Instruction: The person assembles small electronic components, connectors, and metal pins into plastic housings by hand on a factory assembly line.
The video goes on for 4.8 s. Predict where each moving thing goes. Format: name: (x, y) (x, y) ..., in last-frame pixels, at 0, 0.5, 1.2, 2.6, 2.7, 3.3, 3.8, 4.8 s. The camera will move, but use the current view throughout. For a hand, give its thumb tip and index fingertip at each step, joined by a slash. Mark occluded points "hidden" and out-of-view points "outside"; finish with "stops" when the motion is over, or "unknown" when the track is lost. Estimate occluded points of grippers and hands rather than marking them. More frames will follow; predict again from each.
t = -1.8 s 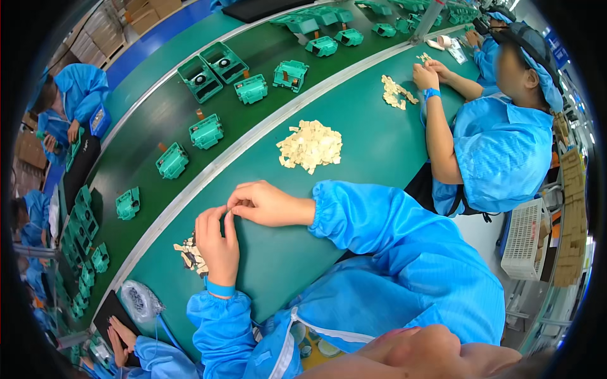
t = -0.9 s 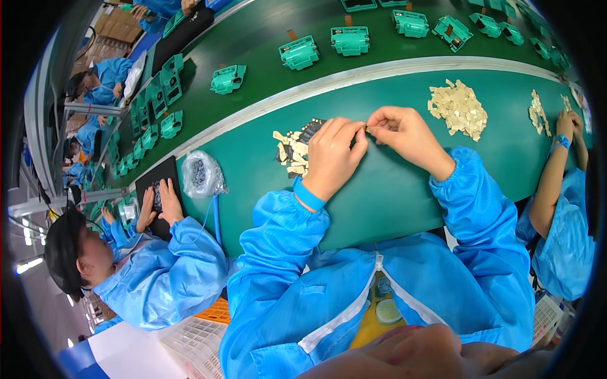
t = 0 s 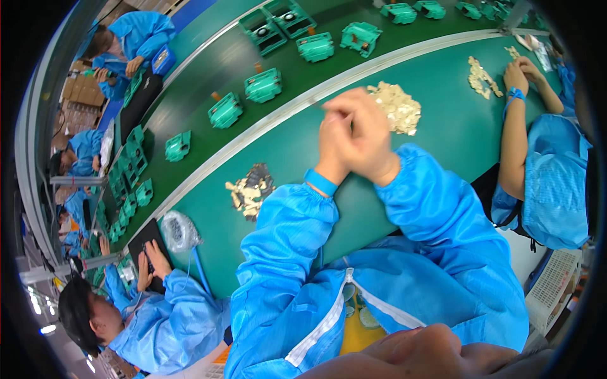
small black flexible strip: hidden hidden (305, 134) (307, 135) (307, 135) (314, 132) (318, 138) (323, 137)
left hand: (353, 123)/(350, 117) (342, 122)/(344, 115) (304, 144)/(296, 126) (309, 140)/(307, 137) (308, 142)/(306, 138) (312, 138)/(309, 133) (319, 145)/(316, 142) (321, 146)/(320, 142)
right hand: (330, 115)/(329, 107) (313, 129)/(309, 121) (309, 132)/(309, 125) (319, 134)/(319, 128) (317, 136)/(317, 129) (323, 133)/(320, 128) (327, 141)/(327, 136) (350, 103)/(355, 102)

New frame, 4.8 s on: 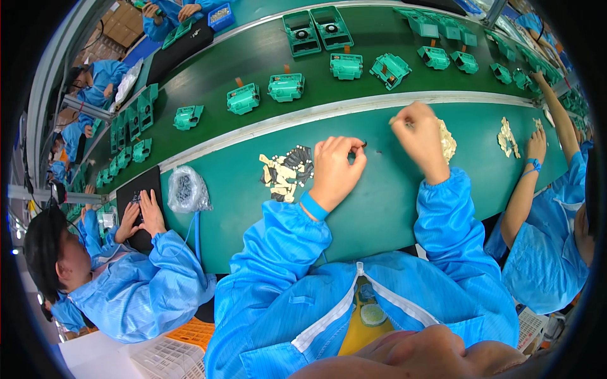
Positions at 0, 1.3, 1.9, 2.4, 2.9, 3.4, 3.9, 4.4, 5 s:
small black flexible strip: (363, 145) (364, 146) (424, 86) (410, 84) hidden hidden hidden hidden hidden
green plastic housing with orange ribbon: (390, 70) (390, 70) (390, 70) (390, 70) (374, 68) (381, 67) (365, 72) stops
left hand: (359, 152)/(359, 148) (350, 143)/(366, 142) (389, 183)/(391, 169) (394, 179)/(395, 168) (400, 177)/(401, 169) (398, 177)/(400, 167) (397, 199)/(399, 171) (400, 221)/(403, 180) (406, 219)/(408, 180)
right hand: (397, 122)/(401, 123) (374, 147)/(373, 141) (410, 102)/(422, 90) (393, 111)/(412, 83) (378, 88)/(368, 45) (367, 69)/(397, 35) (476, 62)/(486, 46) (517, 79)/(528, 71) (519, 80)/(533, 78)

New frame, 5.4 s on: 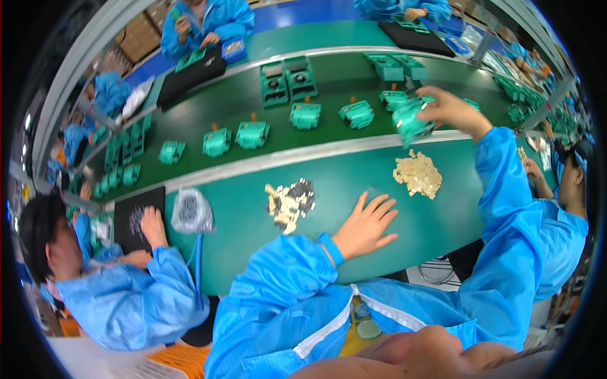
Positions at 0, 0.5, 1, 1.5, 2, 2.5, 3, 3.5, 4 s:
small black flexible strip: hidden hidden (358, 157) (377, 183) (393, 208) (387, 223) stops
green plastic housing with orange ribbon: (414, 119) (331, 200) (331, 200) (356, 200) (355, 205) stops
left hand: (395, 238)/(397, 215) (405, 258)/(411, 251) (404, 267)/(411, 257) (361, 228)/(361, 192) (371, 232)/(369, 198) (368, 226)/(369, 199) unknown
right hand: (423, 116)/(420, 97) (356, 176)/(358, 133) (378, 208)/(363, 155) (404, 190)/(403, 194) (391, 210)/(396, 211) (389, 223)/(396, 219) (385, 226)/(392, 221) stops

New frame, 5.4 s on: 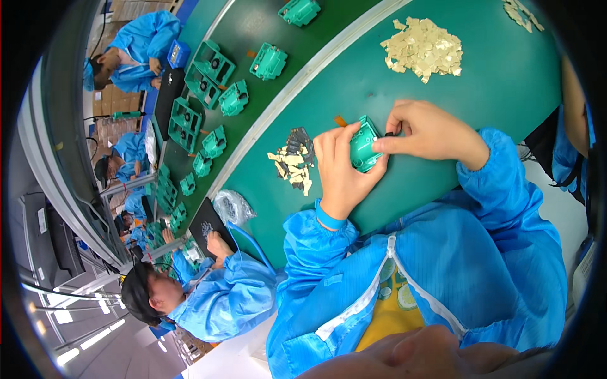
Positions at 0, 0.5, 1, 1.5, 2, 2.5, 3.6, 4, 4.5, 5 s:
small black flexible strip: (388, 135) (382, 146) (379, 163) (376, 174) (382, 171) (384, 167) (378, 177) (377, 180) (379, 184) (374, 188)
green plastic housing with orange ribbon: (366, 145) (362, 148) (361, 161) (368, 157) (372, 160) (372, 161) (369, 167) (369, 167) (370, 169) (368, 173)
left hand: (379, 155)/(359, 125) (379, 158)/(352, 131) (378, 171)/(343, 146) (372, 179)/(351, 144) (378, 178)/(356, 146) (378, 179)/(355, 147) (371, 186)/(352, 153) (374, 187)/(353, 156) (373, 189)/(355, 157) (381, 195)/(355, 160)
right hand: (383, 151)/(396, 134) (384, 160)/(382, 132) (380, 180)/(381, 141) (382, 188)/(385, 158) (386, 177)/(396, 169) (388, 172)/(394, 169) (389, 176)/(392, 173) (387, 179)/(392, 177) (387, 182)/(391, 179) (384, 184)/(391, 181)

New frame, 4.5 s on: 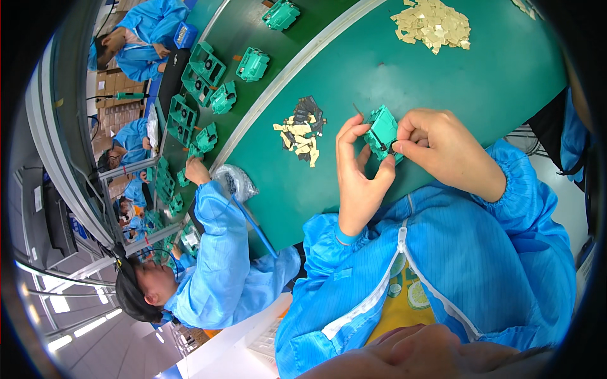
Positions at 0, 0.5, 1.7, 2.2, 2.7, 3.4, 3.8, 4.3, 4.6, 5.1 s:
green plastic housing with orange ribbon: (383, 135) (381, 137) (378, 135) (378, 133) (376, 135) (374, 134) (372, 137) (371, 135) (365, 131) (374, 56)
left hand: (385, 158)/(366, 122) (394, 164)/(368, 124) (390, 161)/(364, 122) (389, 160)/(363, 121) (380, 159)/(362, 123) (380, 156)/(357, 128) (386, 146)/(365, 122) (389, 143)/(365, 119) (390, 140)/(359, 112) (422, 134)/(406, 95)
right hand: (402, 146)/(405, 144) (398, 147)/(405, 145) (400, 146)/(407, 146) (398, 145)/(405, 146) (393, 149)/(401, 148) (386, 144)/(388, 124) (396, 132)/(395, 115) (396, 128)/(393, 108) (396, 117)/(388, 99) (397, 36)/(395, 25)

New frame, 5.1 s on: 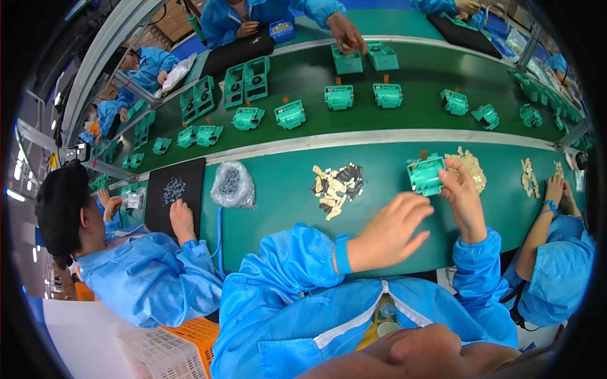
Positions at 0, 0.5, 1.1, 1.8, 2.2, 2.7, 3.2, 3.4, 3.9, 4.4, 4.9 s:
green plastic housing with orange ribbon: (427, 175) (423, 102) (401, 102) stops
red snack packet: hidden hidden (362, 68) (397, 127) (402, 192) stops
green and white candy packet: hidden hidden (355, 72) (367, 121) (367, 121) (367, 121) (362, 124) (363, 124) (388, 150) (396, 187) (401, 189)
left hand: (423, 236)/(429, 208) (418, 270)/(429, 257) (419, 271)/(434, 255) (417, 274)/(430, 260) (407, 241)/(412, 226) (395, 227)/(399, 198) (398, 232)/(402, 203) (403, 235)/(406, 206) (405, 226)/(407, 201) (394, 200)/(397, 186) (396, 213)/(386, 206)
right hand: (440, 170)/(439, 161) (429, 98)/(439, 94) (356, 76)/(360, 60) (405, 134)/(397, 121) (427, 192)/(408, 177) (425, 185)/(412, 177) (365, 128)/(361, 118) (369, 127)/(369, 118) (398, 155)/(392, 147) (415, 193)/(412, 179) (399, 197)/(402, 175)

